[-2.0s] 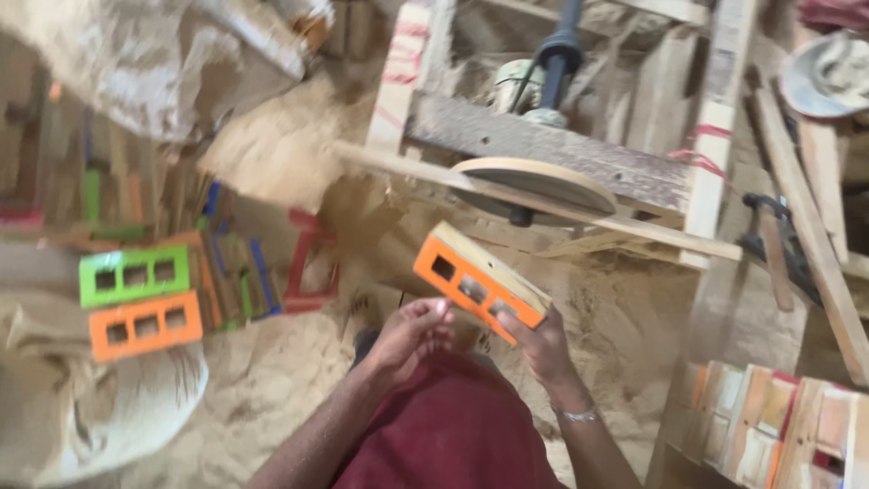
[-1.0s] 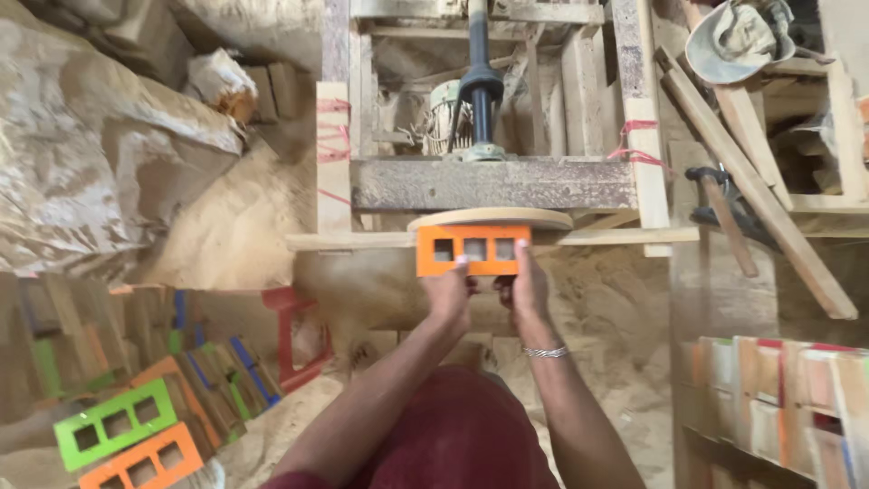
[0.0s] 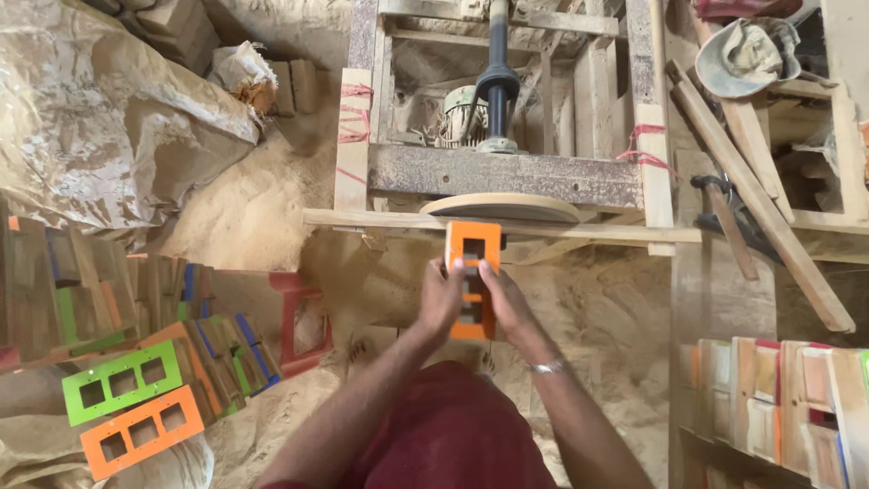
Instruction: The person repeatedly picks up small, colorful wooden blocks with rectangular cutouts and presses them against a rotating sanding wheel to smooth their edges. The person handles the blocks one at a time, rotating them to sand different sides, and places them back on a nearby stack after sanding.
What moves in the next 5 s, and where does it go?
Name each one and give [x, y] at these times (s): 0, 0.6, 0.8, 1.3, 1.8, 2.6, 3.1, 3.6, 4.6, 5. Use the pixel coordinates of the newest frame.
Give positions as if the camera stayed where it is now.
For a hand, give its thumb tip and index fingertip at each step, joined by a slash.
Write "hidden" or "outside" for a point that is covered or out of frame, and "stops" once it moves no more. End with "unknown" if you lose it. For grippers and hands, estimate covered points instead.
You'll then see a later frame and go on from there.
orange wooden block with three cutouts: [472, 278] [522, 245] [544, 247] [455, 250] [455, 229] [523, 308] [475, 266] [516, 253] [500, 244] [475, 296]
left hand: [460, 262]/[457, 266] [513, 232]/[506, 247] [539, 234]/[535, 247] [425, 254]/[425, 241] [432, 238]/[429, 226] [512, 328]/[505, 287] [460, 248]/[465, 268] [504, 241]/[503, 262] [471, 232]/[478, 230] [472, 254]/[477, 243]
right hand: [486, 263]/[467, 268] [538, 224]/[517, 234] [560, 230]/[538, 238] [513, 256]/[490, 274] [505, 223]/[490, 245] [542, 303]/[551, 291] [493, 240]/[470, 259] [535, 229]/[511, 244] [542, 240]/[523, 249] [518, 302]/[500, 304]

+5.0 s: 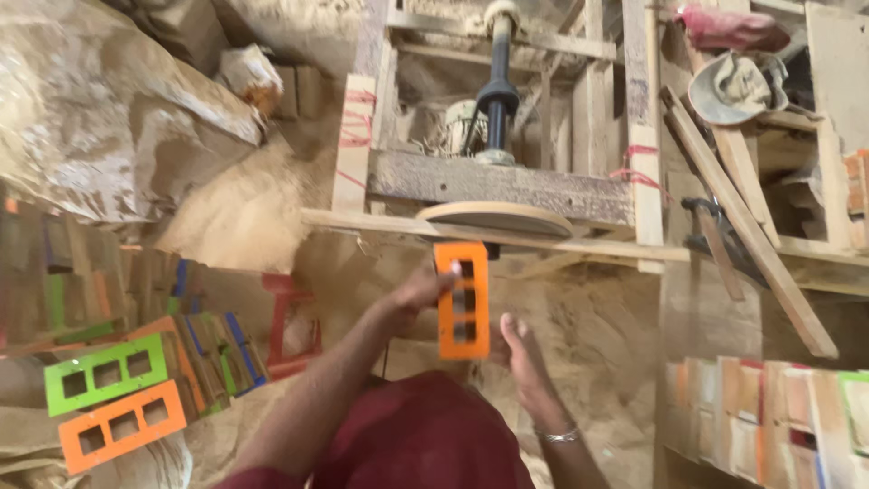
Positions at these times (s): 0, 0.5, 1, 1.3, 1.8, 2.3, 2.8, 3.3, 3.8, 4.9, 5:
orange wooden block with three cutouts: [463, 300] [465, 272] [440, 268] [485, 310] [497, 268] [473, 298] [471, 286] [510, 316] outside outside hidden
left hand: [462, 258]/[467, 248] [428, 284]/[447, 287] [407, 255]/[415, 258] [446, 300]/[448, 287] [466, 246]/[477, 245] [478, 274]/[476, 272] [439, 293]/[457, 301] [469, 319]/[467, 296] outside [557, 452]/[544, 458] [508, 423]/[494, 443]
right hand: [504, 307]/[487, 309] [498, 241]/[486, 251] [491, 267]/[474, 271] [521, 303]/[508, 302] [530, 266]/[515, 275] [504, 270]/[485, 272] [499, 249]/[485, 264] [546, 305]/[521, 289] outside outside outside

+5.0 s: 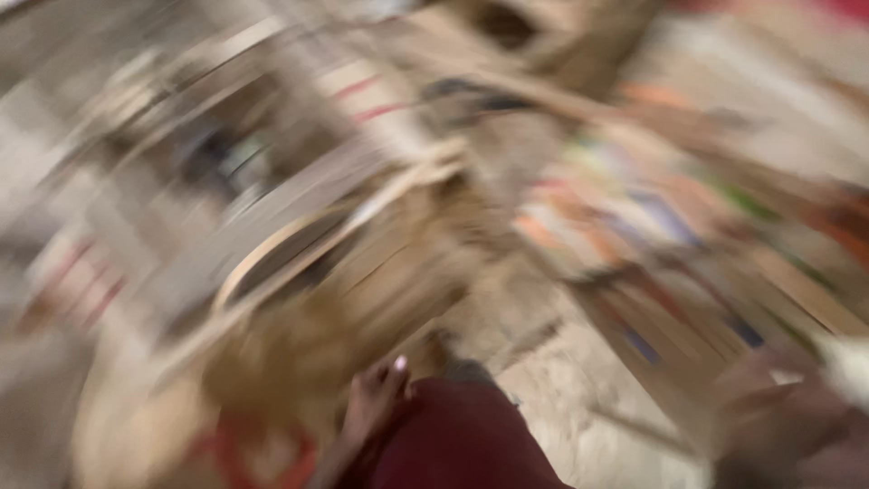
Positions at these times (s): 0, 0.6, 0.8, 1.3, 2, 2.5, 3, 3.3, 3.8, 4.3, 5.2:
orange wooden block with three cutouts: outside outside outside [271, 437] [322, 291] [329, 282] [396, 219] [426, 308] [349, 307] [395, 262] [306, 294]
left hand: [401, 365]/[406, 388] outside outside [283, 467]/outside [284, 323]/[290, 321] [298, 299]/[295, 298] [368, 241]/[379, 246] [384, 348]/[362, 322] [297, 313]/[319, 319] [344, 258]/[359, 268] [267, 323]/[265, 312]
right hand: [642, 320]/[679, 280] [354, 412]/[353, 389] [348, 407]/[349, 384] [274, 470]/[265, 452] [335, 281]/[329, 298] [334, 249]/[340, 277] [406, 195]/[412, 220] [394, 307]/[405, 291] [311, 297]/[315, 315] [363, 244]/[361, 258] [306, 280]/[307, 304]

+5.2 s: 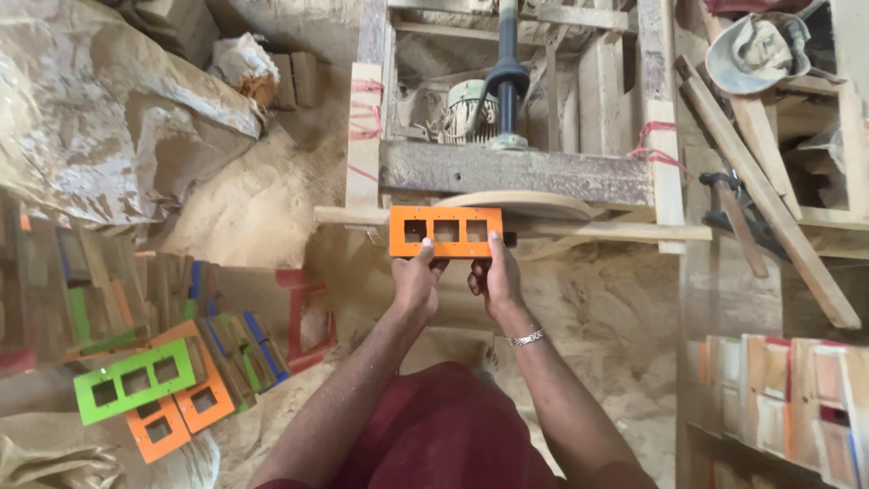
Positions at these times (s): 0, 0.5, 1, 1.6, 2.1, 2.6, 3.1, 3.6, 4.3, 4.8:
orange wooden block with three cutouts: [447, 231] [533, 232] [599, 310] [486, 265] [566, 258] [515, 284] [508, 267] [496, 312] [474, 274] [521, 289]
left hand: [428, 240]/[427, 229] [519, 240]/[503, 232] [553, 315]/[515, 294] [473, 250]/[477, 264] [556, 241]/[553, 252] [489, 281]/[496, 271] [485, 244]/[494, 244] [500, 291]/[497, 271] [439, 270]/[453, 276] [481, 282]/[478, 273]
right hand: [495, 232]/[477, 250] [584, 226]/[573, 254] [631, 309]/[633, 308] [505, 240]/[488, 257] [588, 230]/[564, 237] [576, 276]/[560, 269] [560, 281]/[529, 284] [528, 279]/[510, 277] [514, 249]/[499, 251] [557, 288]/[545, 281]

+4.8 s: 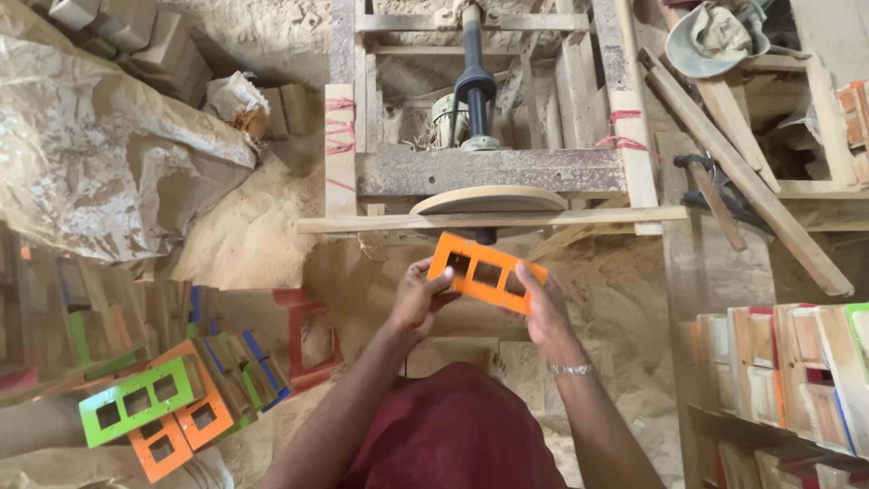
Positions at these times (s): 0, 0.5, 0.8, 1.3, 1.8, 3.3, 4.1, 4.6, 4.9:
orange wooden block with three cutouts: [487, 273] [480, 254] [462, 281] [466, 263] [445, 250] outside hidden hidden hidden
green wooden block with three cutouts: [136, 401] [136, 401] [136, 401] [136, 401] [136, 401] [136, 401] [136, 401] [126, 468] outside
left hand: [448, 270]/[447, 262] [451, 234]/[464, 232] [450, 247]/[457, 242] [432, 282]/[451, 281] [409, 243]/[422, 258] outside [379, 375]/[384, 384] [211, 433]/[163, 447] [201, 466]/[183, 457]
right hand: [519, 267]/[511, 264] [513, 254]/[501, 261] [496, 282]/[480, 286] [484, 233]/[477, 249] [486, 243]/[468, 250] outside [541, 370]/[555, 322] [457, 406]/[459, 376] [448, 429]/[446, 399]

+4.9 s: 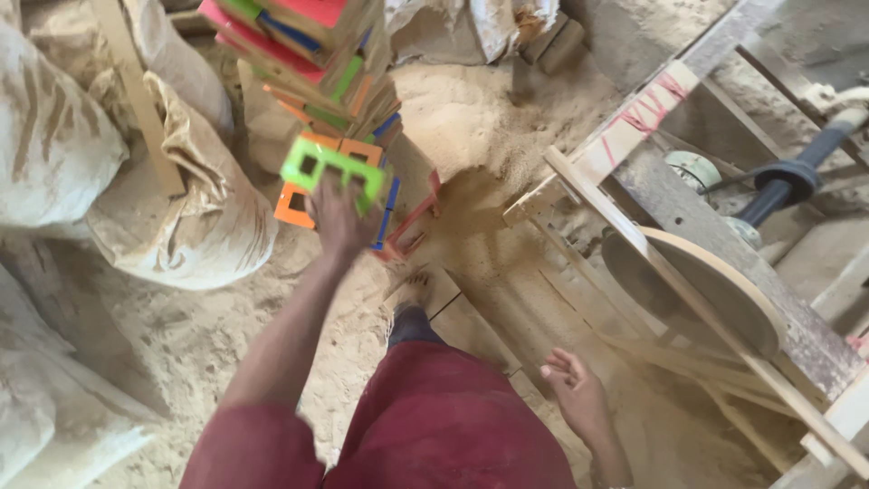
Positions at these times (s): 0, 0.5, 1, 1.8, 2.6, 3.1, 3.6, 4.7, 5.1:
green wooden block with three cutouts: [333, 174] [632, 339] [716, 286] [784, 341] [707, 334] [748, 345] [743, 402] [811, 365] outside
left hand: [370, 204]/[366, 186] [581, 378]/[582, 328] [659, 272]/[655, 272] [734, 331]/[716, 327] [672, 301]/[660, 313] [710, 314]/[689, 324] [701, 361]/[706, 350] [742, 338]/[734, 317] [731, 420]/[710, 389]
right hand: [544, 367]/[552, 348] [618, 367]/[607, 345] [727, 328]/[696, 317] [816, 376]/[767, 370] [716, 329]/[681, 313] [759, 342]/[719, 334] [749, 389]/[726, 380] [831, 396]/[792, 385] outside

